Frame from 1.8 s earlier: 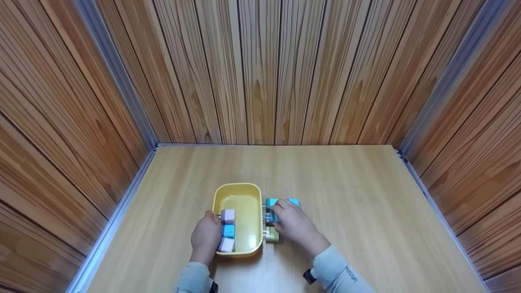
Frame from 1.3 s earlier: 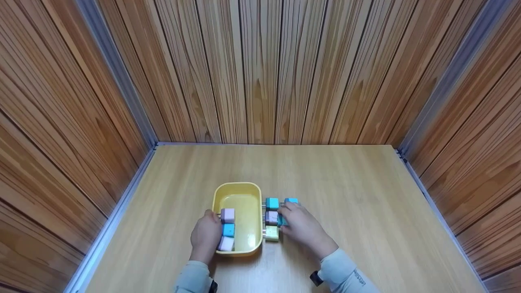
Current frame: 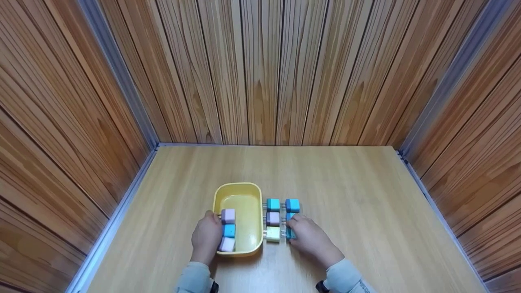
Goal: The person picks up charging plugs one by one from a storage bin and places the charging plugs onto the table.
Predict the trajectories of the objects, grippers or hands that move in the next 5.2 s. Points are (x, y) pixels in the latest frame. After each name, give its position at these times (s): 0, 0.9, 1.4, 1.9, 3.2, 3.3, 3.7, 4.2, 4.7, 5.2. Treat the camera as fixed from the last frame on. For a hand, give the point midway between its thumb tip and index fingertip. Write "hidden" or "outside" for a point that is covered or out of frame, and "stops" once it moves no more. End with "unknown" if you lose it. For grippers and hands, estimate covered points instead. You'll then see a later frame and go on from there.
right hand: (292, 233) (292, 234) (293, 233) (290, 233) (264, 229) (262, 230) (250, 235) (240, 239) (233, 241) (232, 242)

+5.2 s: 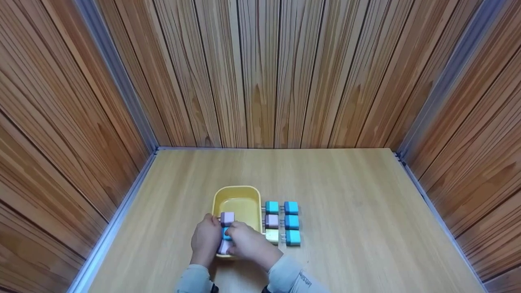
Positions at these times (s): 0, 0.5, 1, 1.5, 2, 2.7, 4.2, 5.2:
pink charging plug: (225, 247) (225, 247) (224, 247) (224, 246) (227, 244) (238, 237) (257, 228) (271, 218)
right hand: (231, 244) (228, 247) (229, 247) (228, 248) (231, 246) (239, 238) (258, 228) (271, 219)

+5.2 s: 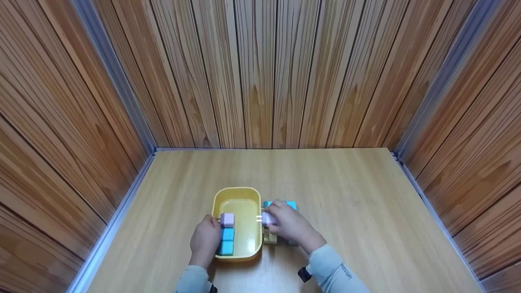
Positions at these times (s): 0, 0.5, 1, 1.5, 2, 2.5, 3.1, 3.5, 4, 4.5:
pink charging plug: (269, 218) (280, 210) (289, 207) (298, 204) (303, 201) (305, 203) (305, 207) (305, 208) (305, 207) hidden
right hand: (269, 219) (280, 209) (289, 206) (298, 203) (304, 201) (307, 203) (308, 205) (308, 206) (307, 201) (301, 202)

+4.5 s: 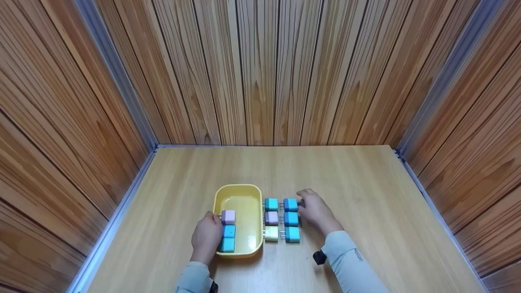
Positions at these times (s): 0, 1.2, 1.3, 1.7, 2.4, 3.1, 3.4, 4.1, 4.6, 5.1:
pink charging plug: (228, 216) (228, 216) (228, 216) (228, 216) (228, 216) (227, 216) (227, 217) (230, 215) (240, 215) (252, 215)
right hand: (302, 200) (260, 203) (257, 204) (247, 209) (236, 213) (230, 217) (231, 217) (233, 214) (241, 216) (254, 214)

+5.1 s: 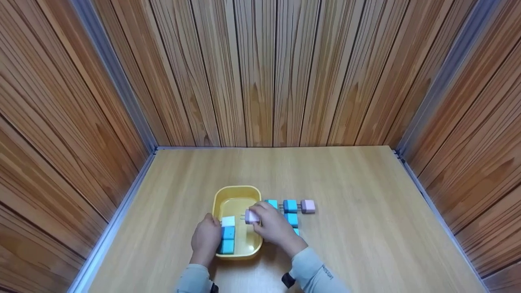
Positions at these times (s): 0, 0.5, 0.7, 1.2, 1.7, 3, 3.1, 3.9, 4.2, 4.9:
pink charging plug: (252, 216) (263, 213) (268, 211) (275, 211) (283, 211) (303, 213) (304, 213) (308, 215) (309, 218) (307, 220)
right hand: (253, 215) (266, 211) (270, 210) (278, 211) (285, 211) (306, 211) (306, 211) (312, 214) stops

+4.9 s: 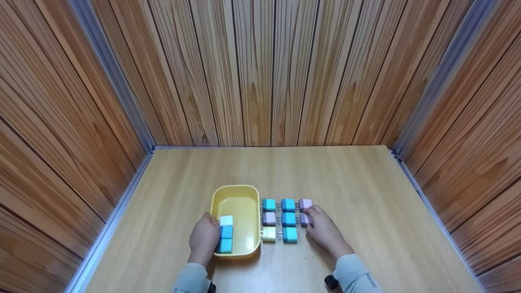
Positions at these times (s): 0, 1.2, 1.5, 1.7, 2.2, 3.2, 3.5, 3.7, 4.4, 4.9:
right hand: (309, 217) (300, 213) (290, 211) (281, 210) (257, 217) (231, 240) (229, 243) stops

